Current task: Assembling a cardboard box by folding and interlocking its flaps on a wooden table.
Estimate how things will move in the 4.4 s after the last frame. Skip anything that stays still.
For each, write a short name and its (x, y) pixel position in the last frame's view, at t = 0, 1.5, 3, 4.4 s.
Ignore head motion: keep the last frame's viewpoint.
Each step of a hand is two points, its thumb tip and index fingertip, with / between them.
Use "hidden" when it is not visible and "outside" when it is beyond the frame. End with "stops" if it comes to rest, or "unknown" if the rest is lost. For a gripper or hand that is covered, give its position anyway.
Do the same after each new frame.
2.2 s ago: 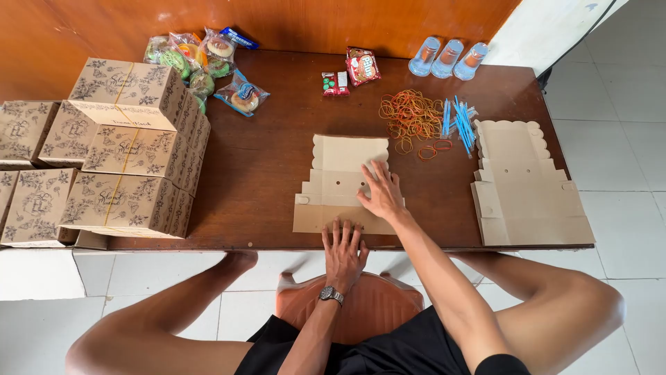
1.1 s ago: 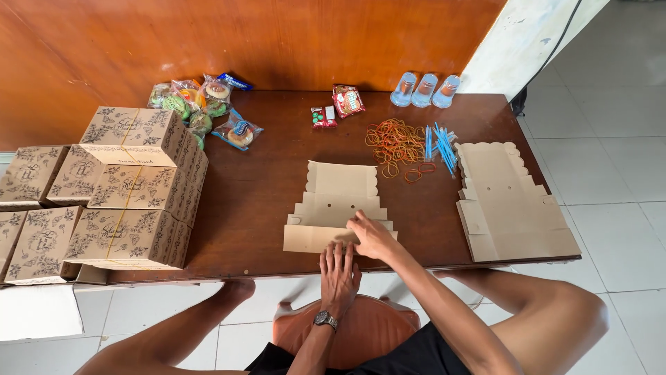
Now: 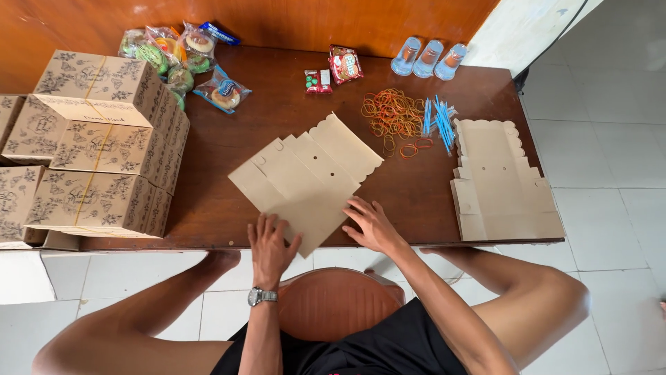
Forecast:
flat brown cardboard box blank: (307, 182) (339, 187) (344, 189) (345, 189)
left hand: (301, 236)/(287, 226) (287, 238)/(289, 217) (275, 246)/(288, 221) (284, 221)/(286, 216)
right hand: (343, 227)/(345, 212) (339, 233)/(348, 210) (342, 243)/(349, 210) (346, 242)/(350, 209)

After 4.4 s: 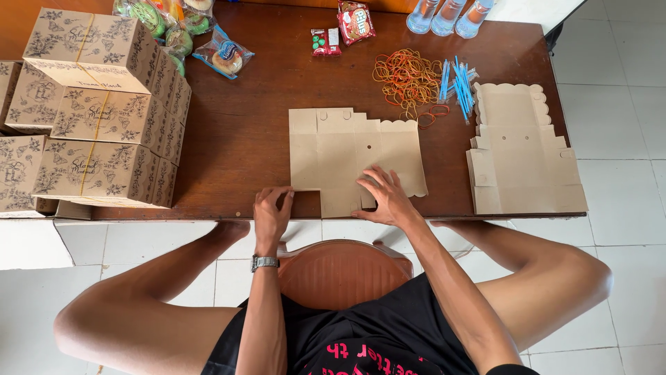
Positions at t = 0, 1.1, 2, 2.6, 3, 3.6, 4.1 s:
left hand: (290, 194)/(292, 189) (304, 198)/(314, 189) (307, 203)/(316, 194) (303, 205)/(307, 193) (292, 204)/(293, 194) (305, 201)/(312, 192) (312, 204)/(316, 192)

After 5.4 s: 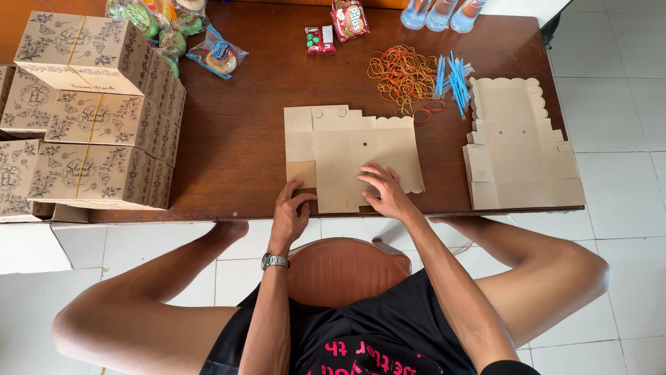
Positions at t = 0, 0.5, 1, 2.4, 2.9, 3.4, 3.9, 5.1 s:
left hand: (306, 206)/(316, 199) (312, 205)/(318, 189) (317, 209)/(316, 184) (325, 200)/(329, 186) (330, 200)/(332, 188) (320, 198)/(320, 192) (323, 200)/(320, 186) (320, 200)/(318, 186)
right hand: (364, 194)/(357, 180) (364, 199)/(357, 180) (361, 196)/(358, 178) (358, 196)/(353, 184) (358, 197)/(353, 184) (359, 196)/(354, 184) (345, 194)/(342, 177) (348, 198)/(351, 186)

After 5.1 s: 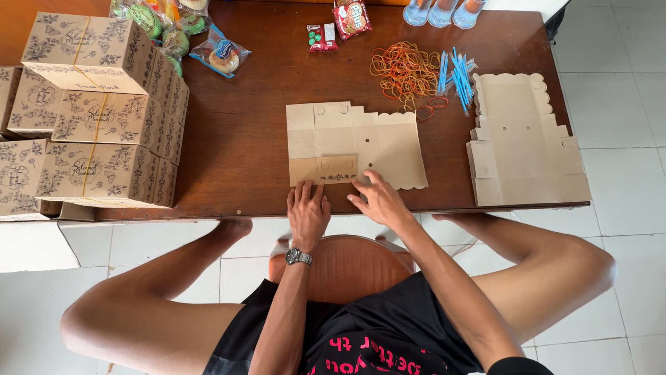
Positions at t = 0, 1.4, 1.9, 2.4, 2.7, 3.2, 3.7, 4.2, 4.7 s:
flat brown cardboard box blank: (353, 152) (352, 152) (352, 152) (348, 152) (334, 153) stops
left hand: (323, 199)/(322, 185) (326, 199)/(323, 184) (335, 201)/(328, 183) (350, 203)/(351, 185) (339, 198)/(336, 184) (336, 206)/(336, 195) (337, 205)/(342, 186) (340, 201)/(340, 184) (347, 200)/(345, 185)
right hand: (352, 197)/(354, 185) (357, 200)/(360, 183) (357, 201)/(360, 184) (359, 198)/(360, 181) (374, 195)/(373, 182) (371, 196)/(377, 190) (369, 189)/(378, 189) (363, 198)/(362, 184) (363, 198)/(363, 184)

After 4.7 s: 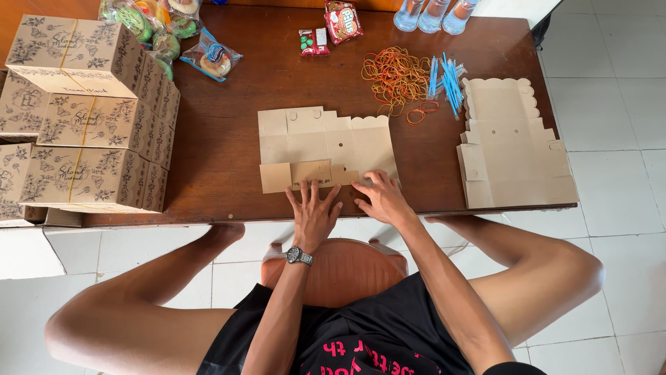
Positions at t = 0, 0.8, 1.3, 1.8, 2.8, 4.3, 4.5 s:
flat brown cardboard box blank: (325, 155) (326, 155) (326, 156) (325, 156) (325, 155) (318, 158) (311, 159)
left hand: (340, 203)/(338, 188) (338, 202)/(337, 187) (338, 201)/(336, 189) (338, 200)/(336, 189) (341, 199)/(338, 189) (333, 202)/(330, 189) (328, 201)/(323, 194)
right hand: (356, 201)/(356, 187) (356, 200)/(356, 187) (351, 207)/(346, 187) (343, 207)/(345, 187) (356, 197)/(356, 185) (369, 193)/(366, 183) (375, 192)/(371, 184)

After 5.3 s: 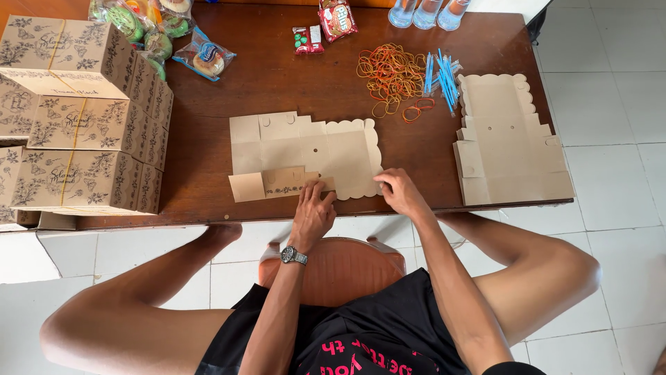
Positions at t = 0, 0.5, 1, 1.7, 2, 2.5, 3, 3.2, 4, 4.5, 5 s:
left hand: (330, 207)/(333, 199) (328, 210)/(338, 196) (333, 206)/(339, 190) (337, 207)/(344, 190) (338, 204)/(343, 191) (336, 205)/(341, 192) (342, 207)/(344, 191) (350, 207)/(352, 188) (340, 202)/(341, 191) stops
right hand: (382, 185)/(375, 181) (384, 187)/(377, 181) (370, 187)/(378, 174) (355, 187)/(378, 168) (357, 187)/(377, 169) (371, 185)/(377, 170) (374, 184)/(376, 169) (373, 185)/(376, 169) (374, 184)/(377, 169) (389, 184)/(382, 172) (386, 197)/(384, 181)

